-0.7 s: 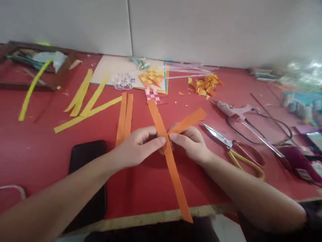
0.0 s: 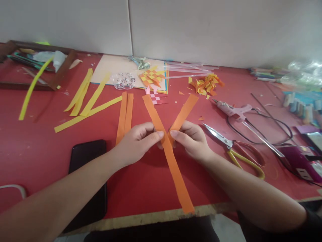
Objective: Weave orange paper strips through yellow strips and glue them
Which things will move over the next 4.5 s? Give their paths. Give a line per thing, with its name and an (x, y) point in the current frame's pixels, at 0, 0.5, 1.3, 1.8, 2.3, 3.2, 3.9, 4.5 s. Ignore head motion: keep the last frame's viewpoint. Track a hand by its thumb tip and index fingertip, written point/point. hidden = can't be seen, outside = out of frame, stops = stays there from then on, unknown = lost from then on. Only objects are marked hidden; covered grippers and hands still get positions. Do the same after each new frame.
orange paper strip: (169, 152) (168, 147) (167, 143) (166, 139) (163, 135) (163, 132) (162, 130) (160, 127)
curled orange paper strip: (182, 116) (174, 116) (173, 120) (169, 125) (173, 124) (172, 127) (173, 126) (177, 123)
left hand: (164, 132)/(167, 137) (168, 136)/(169, 143) (164, 132)/(168, 136) (169, 138)/(172, 144) (166, 134)/(167, 138) (168, 138)/(169, 142) (167, 141)/(167, 148) (168, 136)/(165, 150)
right hand: (170, 131)/(168, 135) (171, 129)/(168, 141) (169, 130)/(173, 139) (169, 129)/(169, 140) (171, 128)/(171, 137) (170, 133)/(170, 142) (171, 133)/(172, 143) (173, 128)/(178, 139)

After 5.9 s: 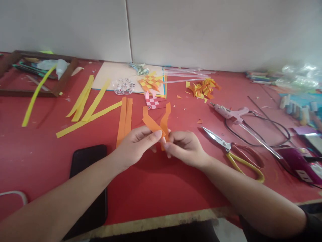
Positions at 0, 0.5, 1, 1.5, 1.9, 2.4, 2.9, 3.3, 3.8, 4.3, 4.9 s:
orange paper strip: (153, 126) (155, 127) (164, 128) (160, 135) (172, 126) (169, 130) (170, 133) (155, 129) (164, 129) (164, 125) (163, 130)
curled orange paper strip: (165, 121) (161, 119) (179, 98) (212, 83) (219, 83) stops
orange paper strip: (122, 123) (122, 123) (122, 123) (122, 123) (122, 123) (122, 123) (122, 123) (122, 123) (122, 123) (129, 125) (132, 120)
orange paper strip: (128, 120) (128, 120) (128, 120) (128, 120) (128, 120) (128, 120) (128, 120) (128, 120) (128, 120) (119, 115) (125, 122)
left hand: (161, 131)/(162, 141) (165, 149)/(159, 157) (168, 149)/(162, 155) (162, 147)/(167, 130) (170, 145)/(170, 147) (158, 136)/(158, 128) (158, 132)/(157, 128) (158, 133)/(155, 126) (148, 133)/(148, 114) (143, 147)/(131, 125) (160, 126)/(153, 123)
right hand: (164, 144)/(172, 154) (162, 139)/(165, 144) (188, 88)/(191, 100) (182, 91)/(181, 98) (171, 122)/(168, 123) (183, 119)/(181, 117) (171, 141)/(172, 122) (166, 137)/(163, 138) (167, 128)/(169, 129) (167, 127)/(171, 127) (165, 132)/(168, 128)

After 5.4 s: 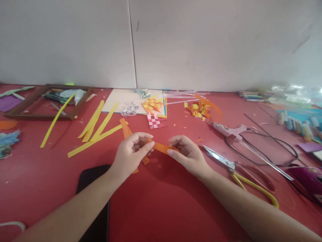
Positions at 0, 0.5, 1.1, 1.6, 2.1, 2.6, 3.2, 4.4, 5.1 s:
orange paper strip: (161, 148) (160, 144) (160, 141) (168, 153) (156, 178) (156, 182) (157, 171) (163, 169) (163, 169)
orange paper strip: (144, 159) (144, 159) (144, 159) (144, 159) (144, 159) (144, 159) (144, 159) (161, 138) (164, 143)
orange paper strip: (126, 133) (126, 133) (126, 133) (126, 133) (126, 133) (126, 133) (126, 133) (155, 142) (156, 143)
left hand: (154, 142)/(150, 138) (151, 140)/(147, 137) (148, 139)/(145, 135) (162, 163)/(162, 153) (165, 162)/(160, 166) (164, 165)/(158, 170) (163, 154)/(161, 156) (151, 138)/(154, 135) (156, 143)/(154, 138)
right hand: (169, 150)/(170, 144) (171, 145)/(173, 140) (174, 142)/(178, 139) (178, 139)/(181, 136) (166, 158)/(166, 152) (164, 161)/(167, 162) (164, 155)/(165, 150) (166, 153)/(170, 140) (166, 153)/(169, 151)

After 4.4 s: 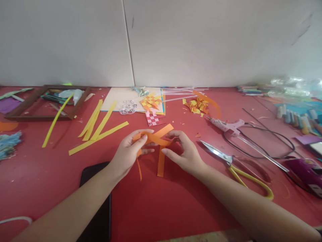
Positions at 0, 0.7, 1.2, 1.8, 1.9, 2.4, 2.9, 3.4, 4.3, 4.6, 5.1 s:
orange paper strip: (158, 134) (162, 139) (149, 151) (154, 139) stops
orange paper strip: (153, 138) (154, 140) (165, 138) (158, 152) (155, 151) (159, 150) (159, 147) (163, 143) (160, 136) (163, 140) (156, 177)
left hand: (149, 134)/(152, 132) (154, 140)/(152, 135) (152, 140)/(148, 130) (148, 136)/(147, 130) (151, 138)/(144, 124) (160, 153)/(158, 133) (163, 151)/(163, 140) (152, 136)/(153, 133) (149, 134)/(148, 132) (151, 140)/(152, 136) (167, 162)/(163, 167)
right hand: (164, 149)/(168, 136) (164, 149)/(167, 147) (173, 148)/(169, 146) (168, 161)/(168, 161) (168, 160)/(169, 162) (164, 152)/(167, 153) (164, 150)/(169, 146) (165, 149)/(167, 142) (175, 135)/(179, 134) (177, 134)/(180, 134) (167, 160)/(167, 157)

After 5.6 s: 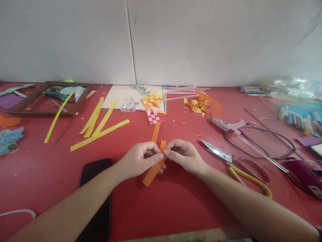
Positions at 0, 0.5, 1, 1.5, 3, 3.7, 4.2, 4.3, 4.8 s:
orange paper strip: (153, 172) (153, 174) (156, 179) (153, 179) (164, 136) (159, 139) (166, 167) (167, 171) (166, 178)
left hand: (166, 155)/(160, 159) (166, 156)/(161, 160) (166, 157)/(160, 162) (166, 161)/(159, 165) (156, 141)/(155, 140) (151, 134)/(148, 134) (163, 154)/(159, 144) (164, 156)/(159, 148) (164, 161)/(159, 152)
right hand: (164, 152)/(168, 155) (165, 151)/(168, 153) (165, 156)/(168, 158) (165, 160)/(168, 161) (178, 131)/(179, 136) (168, 143)/(170, 144) (166, 149)/(163, 149) (164, 152)/(162, 154) (165, 156)/(166, 159)

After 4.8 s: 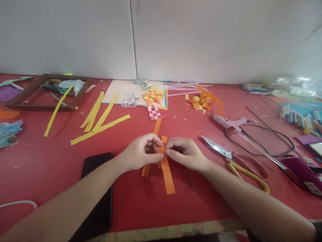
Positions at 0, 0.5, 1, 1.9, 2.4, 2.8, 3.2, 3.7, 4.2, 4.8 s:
orange paper strip: (167, 172) (167, 175) (167, 176) (164, 169) (165, 173) (164, 174) (165, 174) (165, 163) (164, 138) (164, 142)
left hand: (165, 156)/(160, 148) (165, 158)/(160, 149) (165, 158)/(161, 150) (163, 158)/(158, 150) (163, 159)/(157, 150) (164, 160)/(158, 149) (164, 160)/(158, 149) (162, 151)/(161, 143) (156, 135)/(152, 133) (154, 132)/(153, 135)
right hand: (166, 151)/(166, 155) (167, 154)/(167, 157) (167, 155)/(169, 158) (167, 157)/(169, 160) (167, 158)/(168, 162) (168, 156)/(169, 160) (167, 158)/(169, 162) (184, 133)/(188, 139) (167, 143)/(171, 133) (177, 129)/(178, 129)

